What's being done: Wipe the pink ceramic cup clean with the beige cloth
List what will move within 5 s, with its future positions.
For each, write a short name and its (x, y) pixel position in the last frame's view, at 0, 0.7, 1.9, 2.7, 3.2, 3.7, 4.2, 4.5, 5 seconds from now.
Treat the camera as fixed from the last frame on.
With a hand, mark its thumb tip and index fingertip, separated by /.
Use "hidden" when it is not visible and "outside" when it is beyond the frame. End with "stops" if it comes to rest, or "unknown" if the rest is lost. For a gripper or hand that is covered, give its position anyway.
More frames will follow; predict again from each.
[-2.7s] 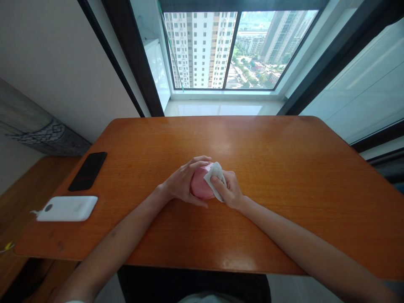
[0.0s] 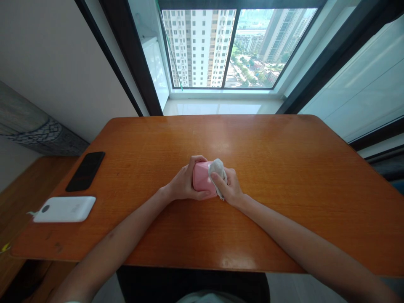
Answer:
beige cloth: (218, 174) (220, 174) (222, 169) (221, 167) (221, 168) (223, 168) (221, 174) (221, 178) (217, 188)
left hand: (210, 197)/(204, 162) (212, 200)/(207, 160) (213, 202)/(211, 161) (211, 204)/(211, 163) (211, 206)/(209, 163) (212, 203)/(209, 160) (212, 200)/(209, 172) (211, 209)/(207, 165) (202, 192)/(212, 166)
right hand: (211, 174)/(218, 184) (206, 173)/(219, 183) (215, 168)/(219, 180) (220, 165)/(223, 184) (218, 168)/(222, 186) (226, 165)/(224, 182) (210, 176)/(216, 183) (214, 182)/(222, 192) (201, 206)/(211, 195)

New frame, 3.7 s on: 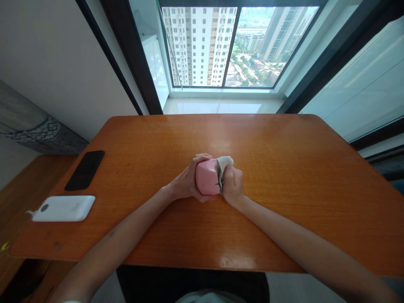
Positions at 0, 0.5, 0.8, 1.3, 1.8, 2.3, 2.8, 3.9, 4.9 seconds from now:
pink faceted ceramic cup: (208, 177) (208, 180) (207, 182) (204, 183) (211, 170) (212, 175) (206, 170) (209, 168) (203, 167)
beige cloth: (224, 167) (222, 174) (222, 178) (218, 188) (227, 172) (226, 177) (219, 180) (225, 174) (223, 175)
left hand: (212, 202)/(210, 159) (213, 199)/(210, 171) (211, 208)/(208, 165) (202, 191)/(213, 166) (206, 198)/(205, 150) (213, 193)/(213, 165) (203, 181)/(209, 148) (209, 203)/(204, 152) (209, 189)/(202, 157)
right hand: (227, 165)/(224, 182) (211, 175)/(217, 183) (214, 182)/(222, 191) (202, 205)/(212, 194) (209, 178)/(217, 179) (219, 164)/(216, 176) (201, 188)/(211, 187) (213, 167)/(214, 174) (212, 163)/(211, 170)

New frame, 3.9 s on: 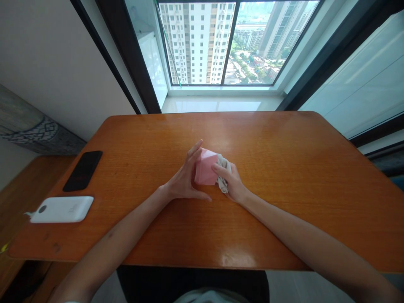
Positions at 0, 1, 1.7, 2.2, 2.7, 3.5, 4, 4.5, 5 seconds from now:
pink faceted ceramic cup: (207, 167) (201, 166) (205, 161) (198, 168) (201, 167) (198, 164) (197, 165) (196, 167) (194, 169)
beige cloth: (223, 173) (221, 174) (225, 170) (206, 182) (223, 174) (217, 174) (217, 170) (207, 183) (214, 177)
left hand: (207, 202)/(202, 151) (207, 188)/(199, 156) (207, 193)/(197, 151) (189, 171)/(198, 147) (202, 199)/(191, 155) (197, 193)/(188, 152) (189, 197)/(184, 146) unknown
right hand: (211, 166)/(212, 173) (209, 162)/(209, 169) (211, 161)/(213, 166) (198, 189)/(202, 187) (209, 164)/(212, 171) (201, 179)/(208, 180) (198, 180)/(207, 183) (199, 187)/(201, 188) (198, 189)/(205, 187)

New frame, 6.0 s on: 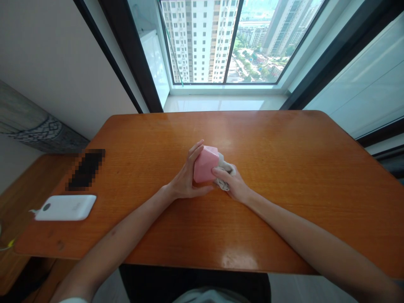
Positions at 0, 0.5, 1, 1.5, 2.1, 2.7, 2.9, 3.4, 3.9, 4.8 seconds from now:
pink faceted ceramic cup: (206, 165) (211, 171) (200, 166) (197, 162) (198, 160) (196, 158) (196, 155) (196, 158) (206, 165) (213, 165)
beige cloth: (224, 173) (232, 172) (214, 179) (224, 153) (238, 137) (237, 139) (256, 132) (213, 168) (228, 174) (232, 160)
left hand: (213, 192)/(201, 147) (216, 190)/(212, 155) (201, 175)/(202, 147) (187, 154)/(202, 152) (190, 151)/(201, 154) (188, 148)/(200, 150) (188, 146)/(200, 149) (194, 155)/(205, 150) (213, 192)/(213, 155) (214, 180)/(215, 157)
right hand: (211, 169)/(217, 175) (221, 158)/(221, 166) (205, 186)/(211, 190) (229, 157)/(225, 146) (248, 125)/(245, 133) (270, 124)/(239, 128) (261, 135)/(247, 128) (200, 176)/(197, 163) (209, 174)/(208, 168) (224, 151)/(217, 155)

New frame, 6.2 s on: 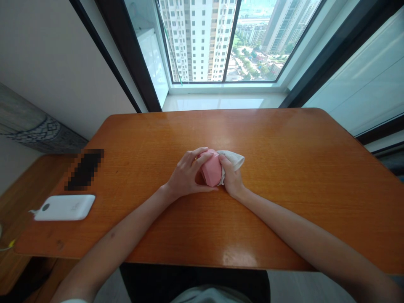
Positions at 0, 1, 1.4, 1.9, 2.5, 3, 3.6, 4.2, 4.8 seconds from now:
left hand: (216, 190)/(213, 154) (217, 189)/(218, 162) (220, 192)/(216, 156) (215, 179)/(207, 151) (219, 190)/(217, 157) (218, 188)/(207, 149) (218, 192)/(216, 157) (214, 178)/(208, 152) (217, 193)/(215, 159)

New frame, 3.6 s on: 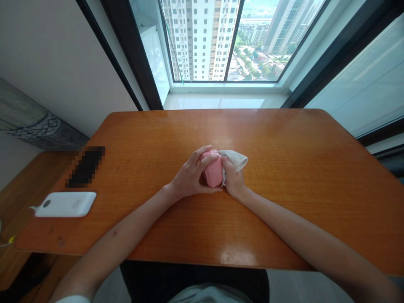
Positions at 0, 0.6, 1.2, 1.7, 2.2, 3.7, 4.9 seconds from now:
left hand: (220, 191)/(219, 156) (217, 177)/(210, 151) (218, 192)/(218, 158) (218, 177)/(210, 152) (218, 193)/(220, 161) (221, 187)/(214, 153) (214, 173)/(209, 152)

